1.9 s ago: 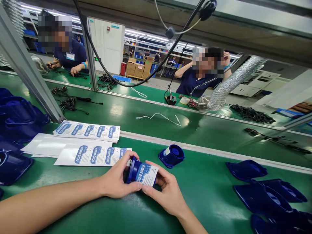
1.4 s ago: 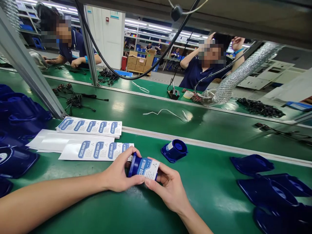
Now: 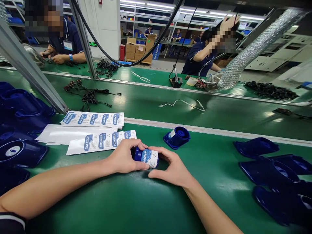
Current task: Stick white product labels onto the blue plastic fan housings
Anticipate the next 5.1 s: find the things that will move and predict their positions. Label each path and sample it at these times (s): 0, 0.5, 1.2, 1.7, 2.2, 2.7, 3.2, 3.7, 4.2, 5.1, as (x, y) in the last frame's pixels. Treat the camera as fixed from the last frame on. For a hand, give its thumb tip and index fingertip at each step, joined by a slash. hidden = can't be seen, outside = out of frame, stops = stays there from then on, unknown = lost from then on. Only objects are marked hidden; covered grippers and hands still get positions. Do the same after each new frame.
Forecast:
blue plastic fan housing: (145, 157) (145, 156) (146, 162) (147, 163) (147, 163) (147, 163) (146, 172) (150, 172) (150, 172) (147, 165)
white and blue product label: (150, 158) (150, 158) (150, 165) (150, 165) (148, 165) (149, 165) (148, 177) (151, 175) (151, 177) (148, 170)
left hand: (149, 168)/(144, 153) (151, 167)/(149, 149) (154, 157)/(154, 146) (150, 152)/(152, 145) (146, 157)/(150, 140) (145, 160)/(151, 141) (147, 165)/(158, 147) (147, 169)/(157, 149) (147, 171)/(158, 152) (143, 160)/(154, 144)
right hand: (147, 173)/(147, 150) (146, 170)/(149, 154) (149, 166)/(150, 156) (152, 154)/(152, 154) (138, 170)/(140, 156) (137, 172)/(141, 158) (140, 167)/(145, 164) (142, 185)/(140, 160) (143, 167)/(144, 163) (151, 167)/(146, 156)

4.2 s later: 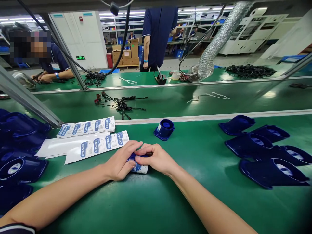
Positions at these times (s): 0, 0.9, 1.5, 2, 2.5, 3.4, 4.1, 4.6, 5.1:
blue plastic fan housing: (138, 163) (136, 158) (121, 189) hidden hidden (128, 151) (129, 152) (133, 149) (134, 150)
white and blue product label: (140, 168) (137, 162) hidden hidden hidden (129, 153) (128, 151) (132, 152) (130, 150)
left hand: (135, 163)/(142, 144) (132, 155)/(138, 139) (114, 134)/(124, 131) (123, 136)/(134, 144) (124, 135)/(134, 143) (118, 138)/(135, 144) (131, 148)/(134, 140) (127, 144)/(130, 135) (132, 147)/(135, 137)
right hand: (132, 160)/(134, 158) (140, 159)/(135, 151) (138, 150)/(137, 142) unknown

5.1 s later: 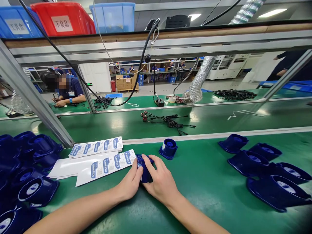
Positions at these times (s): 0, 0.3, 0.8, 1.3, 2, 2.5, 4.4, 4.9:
blue plastic fan housing: (145, 168) (145, 167) (142, 164) (142, 165) (148, 165) (158, 151) stops
white and blue product label: hidden hidden hidden hidden (129, 159) (127, 161) (240, 134) (194, 133)
left hand: (142, 166)/(143, 157) (145, 171)/(143, 157) (150, 181)/(137, 153) (149, 184)/(136, 155) (142, 164)/(140, 153) (157, 193)/(162, 181) unknown
right hand: (146, 173)/(142, 155) (147, 173)/(145, 153) (151, 173)/(139, 161) (153, 169)/(143, 160) (148, 170)/(143, 161) (130, 164)/(125, 160) (233, 156)/(237, 144) unknown

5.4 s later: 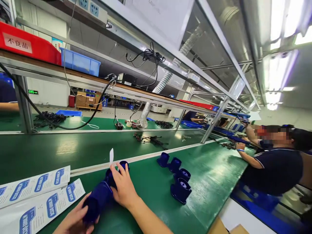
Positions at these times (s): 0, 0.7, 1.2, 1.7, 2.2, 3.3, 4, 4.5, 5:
blue plastic fan housing: (97, 201) (94, 209) (95, 213) (90, 202) stops
white and blue product label: (112, 156) (114, 169) (112, 168) (118, 183) (106, 202) (104, 205) stops
left hand: (90, 205)/(96, 193) (93, 232)/(91, 187) outside/(93, 193) (97, 218)/(89, 186) (95, 219)/(91, 187) (93, 222)/(93, 187) stops
right hand: (113, 185)/(111, 163) (113, 196)/(117, 178) (109, 199)/(117, 174) (116, 182)/(123, 183) (105, 194)/(114, 199) (103, 199)/(112, 203) stops

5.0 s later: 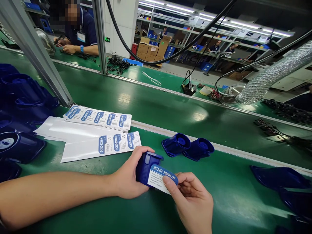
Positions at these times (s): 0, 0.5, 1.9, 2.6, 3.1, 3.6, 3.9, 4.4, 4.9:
blue plastic fan housing: (149, 168) (149, 169) (152, 177) (156, 158) (153, 167) (152, 173) (151, 176) (151, 176) (151, 171)
white and blue product label: (163, 179) (162, 178) (162, 185) (166, 160) (159, 168) (157, 175) (156, 178) (155, 179) (156, 174)
left hand: (149, 186)/(155, 154) (148, 186)/(154, 153) (156, 193)/(160, 165) (154, 177)/(148, 149) (153, 178)/(156, 161) (155, 187)/(149, 167) (159, 184)/(148, 172) (158, 185)/(158, 158) (159, 193)/(158, 156)
right hand: (166, 176)/(174, 185) (165, 175)/(174, 184) (152, 184)/(161, 163) (156, 173)/(163, 152) (155, 180)/(156, 158) (154, 187)/(155, 161) (157, 185)/(154, 166) (144, 191)/(152, 166) (150, 187)/(152, 164)

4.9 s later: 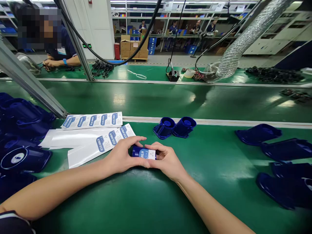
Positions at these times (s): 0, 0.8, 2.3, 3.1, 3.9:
blue plastic fan housing: (143, 153) (143, 158) (145, 165) (147, 168) (147, 167)
white and blue product label: (147, 154) (147, 159) (148, 169) (147, 171) (148, 169)
left hand: (150, 167)/(147, 141) (149, 168)/(146, 151) (152, 158)/(149, 162) (143, 154)/(147, 153) (140, 156)/(146, 147)
right hand: (143, 165)/(143, 148) (146, 171)/(143, 147) (151, 163)/(148, 157) (143, 163)/(149, 162) (136, 175)/(138, 161)

